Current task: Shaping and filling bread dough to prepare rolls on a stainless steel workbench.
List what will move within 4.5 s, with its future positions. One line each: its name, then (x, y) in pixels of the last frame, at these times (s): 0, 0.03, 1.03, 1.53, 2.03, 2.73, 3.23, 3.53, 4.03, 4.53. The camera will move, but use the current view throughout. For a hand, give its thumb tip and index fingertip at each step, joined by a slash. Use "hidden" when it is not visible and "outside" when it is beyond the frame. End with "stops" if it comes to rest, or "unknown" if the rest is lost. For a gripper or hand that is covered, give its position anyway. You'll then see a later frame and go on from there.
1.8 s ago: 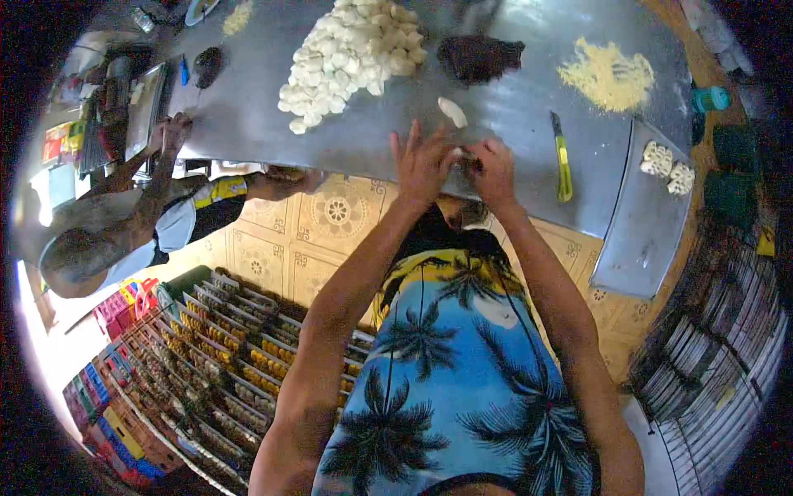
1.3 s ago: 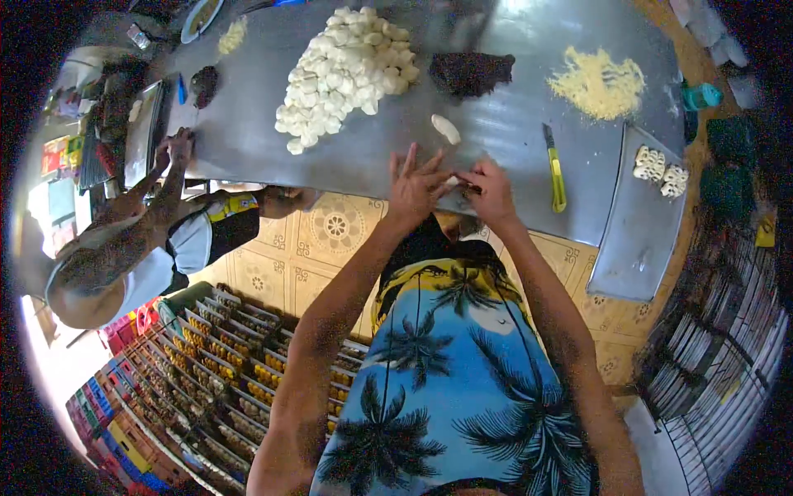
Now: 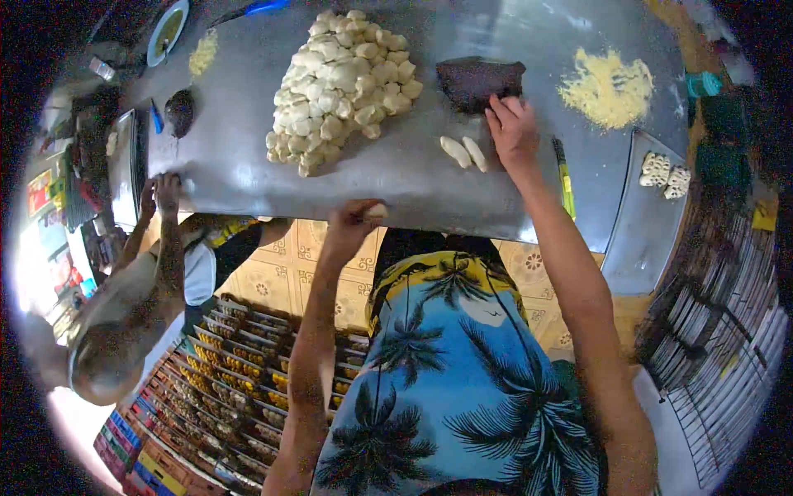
white dough piece: (375, 212) (384, 213) (472, 195) (475, 191) (469, 190) (472, 195) (459, 202) (455, 174) stops
left hand: (381, 220)/(378, 201) (388, 219)/(386, 203) (465, 188)/(464, 179) (465, 191)/(466, 168) (463, 190)/(461, 168) (466, 197)/(464, 174) (452, 207)/(453, 187) (439, 222)/(439, 199) (376, 139)/(374, 133) (385, 144)/(386, 126)
right hand: (488, 110)/(492, 98) (488, 108)/(492, 97) (483, 196)/(478, 182) (477, 188)/(476, 172) (479, 185)/(480, 173) (483, 193)/(478, 179) (467, 213)/(465, 200) (461, 188)/(465, 179) (500, 170)/(503, 163) (497, 107)/(501, 94)

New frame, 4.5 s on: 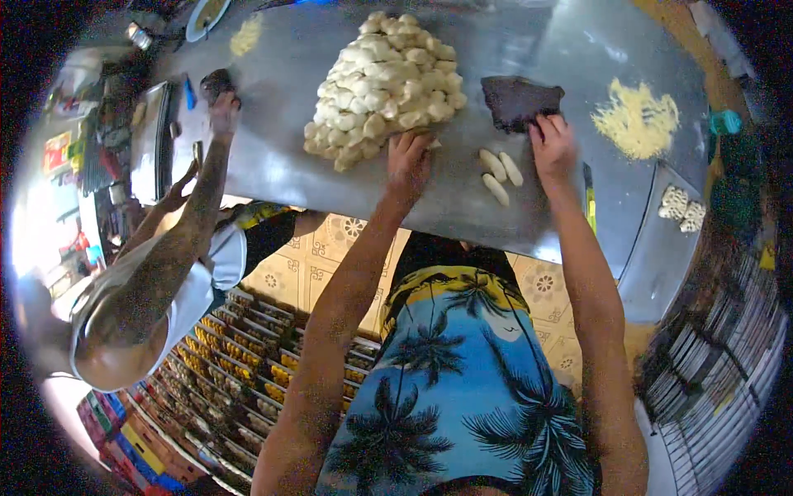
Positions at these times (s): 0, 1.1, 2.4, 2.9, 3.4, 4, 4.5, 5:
white dough piece: (429, 144) (487, 215) (484, 227) (475, 234) (510, 190) stops
white dough piece: hidden hidden hidden hidden hidden (430, 169) (484, 224) (493, 217)
left hand: (423, 150)/(426, 132) (480, 215)/(479, 194) (475, 224)/(478, 207) (471, 234)/(473, 214) (470, 191)/(473, 176) (422, 176)/(419, 163) (481, 229)/(482, 218) (490, 215)/(487, 207)
right hand: (533, 127)/(538, 115) (502, 224)/(497, 207) (490, 226)/(487, 212) (484, 240)/(484, 225) (512, 196)/(519, 186) (550, 130)/(555, 118) (551, 113)/(555, 108) (501, 242)/(496, 218)

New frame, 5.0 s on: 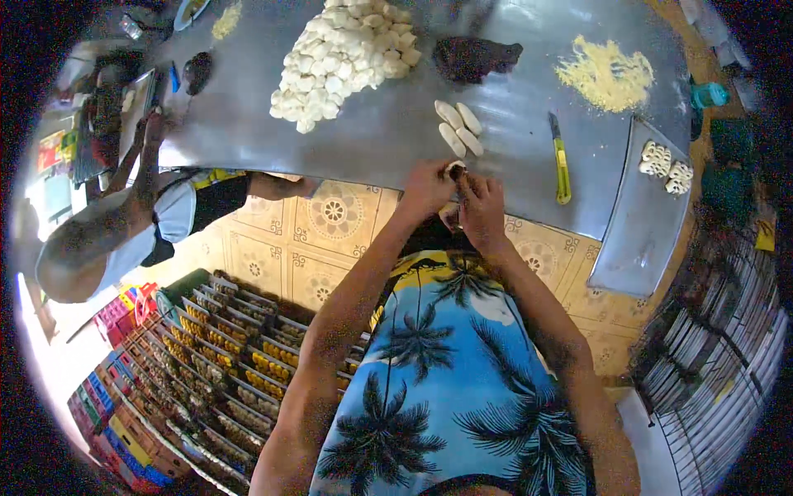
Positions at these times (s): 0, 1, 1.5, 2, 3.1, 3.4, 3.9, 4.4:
white dough piece: hidden hidden hidden hidden (384, 163) (414, 168) (436, 174) (432, 181)
left hand: (454, 172)/(453, 166) (446, 182)/(449, 163) (449, 182)/(451, 165) (443, 192)/(446, 174) (384, 174)/(383, 159) (416, 176)/(420, 167) (438, 175)/(436, 171) (431, 184)/(431, 165)
right hand: (467, 199)/(459, 172) (459, 187)/(459, 168) (463, 187)/(462, 168) (469, 202)/(461, 182) (481, 94)/(485, 82) (475, 85)/(482, 81) (453, 199)/(447, 172) (443, 194)/(440, 172)

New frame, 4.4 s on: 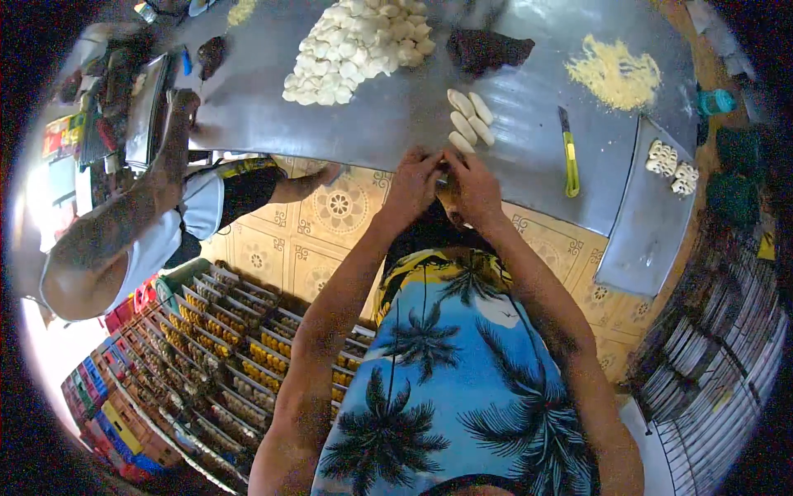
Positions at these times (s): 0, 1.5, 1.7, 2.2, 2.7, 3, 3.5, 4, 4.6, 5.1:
yellow utility knife: (570, 155) (570, 155) (570, 155) (567, 151) (511, 170) (502, 170) (486, 169) hidden hidden hidden
white dough piece: (442, 169) (441, 178) (481, 157) (486, 151) stops
left hand: (440, 173)/(441, 154) (435, 185)/(438, 165) (455, 175)/(463, 154) (469, 175)/(473, 135) (475, 141)/(480, 112) (477, 140)/(481, 110) (478, 143)/(483, 117) (478, 143)/(481, 118) (472, 142)/(474, 119) (461, 133)/(463, 105)
right hand: (452, 183)/(450, 160) (454, 191)/(453, 176) (489, 179)/(493, 170) (545, 165)/(555, 163) (511, 176)/(518, 165) (489, 163)/(498, 133) (490, 193)/(492, 158) (484, 187)/(489, 154) (479, 185)/(489, 149) (468, 169)/(474, 137)

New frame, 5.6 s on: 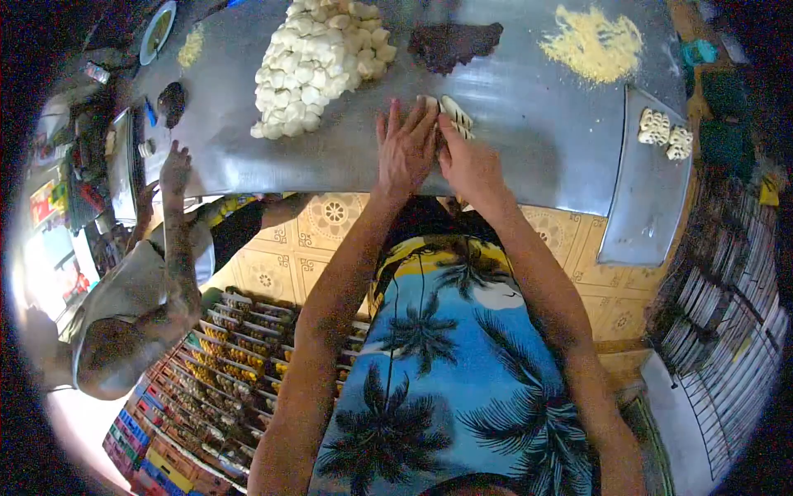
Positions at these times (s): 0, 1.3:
left hand: (437, 134)/(434, 109) (429, 149)/(418, 110)
right hand: (450, 162)/(448, 123) (502, 177)/(513, 148)

